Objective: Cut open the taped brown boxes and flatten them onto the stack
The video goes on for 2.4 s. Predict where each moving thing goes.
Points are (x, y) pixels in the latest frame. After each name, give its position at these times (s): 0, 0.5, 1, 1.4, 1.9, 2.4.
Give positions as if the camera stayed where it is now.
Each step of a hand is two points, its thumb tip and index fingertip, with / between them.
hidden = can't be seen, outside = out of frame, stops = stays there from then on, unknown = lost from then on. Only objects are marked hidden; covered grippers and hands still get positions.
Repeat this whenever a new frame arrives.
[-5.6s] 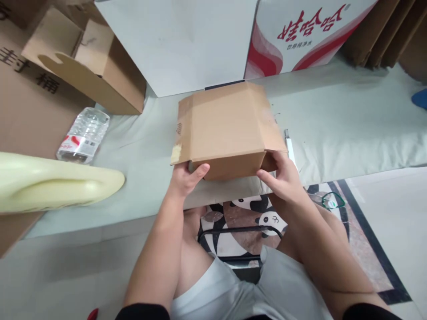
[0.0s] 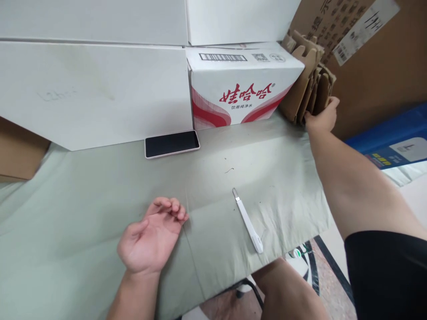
small taped brown cardboard box: (323, 89) (332, 83) (326, 82) (319, 79) (345, 67) (325, 75)
stack of flattened brown boxes: (308, 82) (315, 77) (311, 77) (307, 72) (328, 65) (312, 66)
left hand: (148, 217)/(165, 208) (142, 218)/(161, 209) (137, 216)/(161, 207) (131, 221)/(157, 209) (126, 219)/(155, 209) (112, 223)/(145, 213)
right hand: (304, 114)/(322, 105) (305, 116)/(316, 107) (305, 108)/(308, 105) (282, 116)/(302, 104) (300, 104)/(308, 96) (279, 118)/(291, 104)

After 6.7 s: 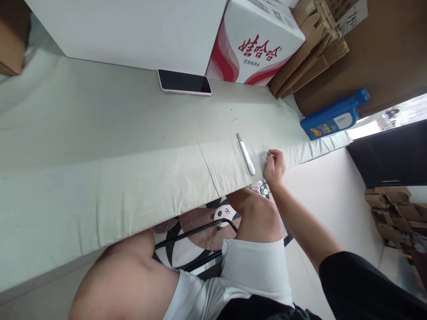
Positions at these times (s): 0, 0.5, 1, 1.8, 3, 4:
small taped brown cardboard box: (12, 37) (12, 37) (12, 37) hidden (208, 145) (214, 112)
right hand: (270, 157)/(269, 152) (269, 158)/(267, 154) (264, 149)/(262, 144) unknown

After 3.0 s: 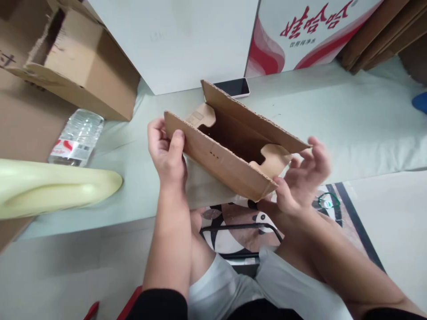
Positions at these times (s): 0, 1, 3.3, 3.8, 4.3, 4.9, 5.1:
small taped brown cardboard box: (230, 147) (239, 115) (246, 140) stops
white utility knife: (290, 155) (290, 155) (290, 155) (290, 155) (290, 155) (314, 140) (419, 171)
left hand: (179, 130)/(169, 123) (165, 128)/(190, 134) (236, 180)/(245, 155) stops
right hand: (273, 180)/(299, 152) (279, 182)/(258, 156) unknown

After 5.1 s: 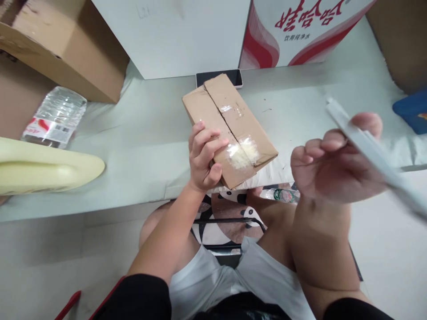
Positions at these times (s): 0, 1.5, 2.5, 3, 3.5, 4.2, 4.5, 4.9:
small taped brown cardboard box: (229, 130) (230, 131) (232, 132) (229, 127) (216, 108) (231, 115) (230, 113) (236, 130)
white utility knife: (377, 158) (319, 199) (367, 172) (274, 135) (276, 131) stops
left hand: (218, 167)/(230, 145) (219, 169)/(226, 145) (219, 168)/(228, 144) (210, 153)/(217, 134) (187, 139)/(188, 118) (216, 163)/(199, 134) (208, 148)/(198, 144) (196, 138)/(190, 125)
right hand: (327, 149)/(333, 125) (271, 173)/(276, 180) (346, 161)/(335, 153) (279, 143)/(276, 125) (248, 152)/(246, 136) (250, 148)/(267, 129) (268, 140)/(275, 131) (295, 135)/(285, 143)

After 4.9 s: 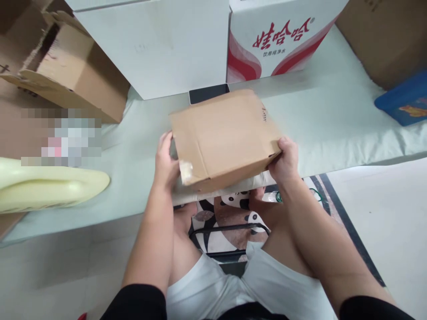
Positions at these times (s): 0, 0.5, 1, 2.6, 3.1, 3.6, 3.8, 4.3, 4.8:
small taped brown cardboard box: (225, 138) (205, 149) (207, 130) (337, 19) stops
small open-topped brown cardboard box: (73, 71) (73, 71) (73, 71) (73, 71) (73, 71) (89, 85) (105, 103) (173, 172) (191, 148)
right hand: (278, 138)/(272, 146) (281, 136)/(274, 140) (290, 135)/(266, 141) (340, 50)/(343, 40) (123, 107)/(103, 104) (64, 86)/(74, 99) (83, 103)/(95, 112) (214, 207)/(193, 218) (231, 172)/(218, 165)

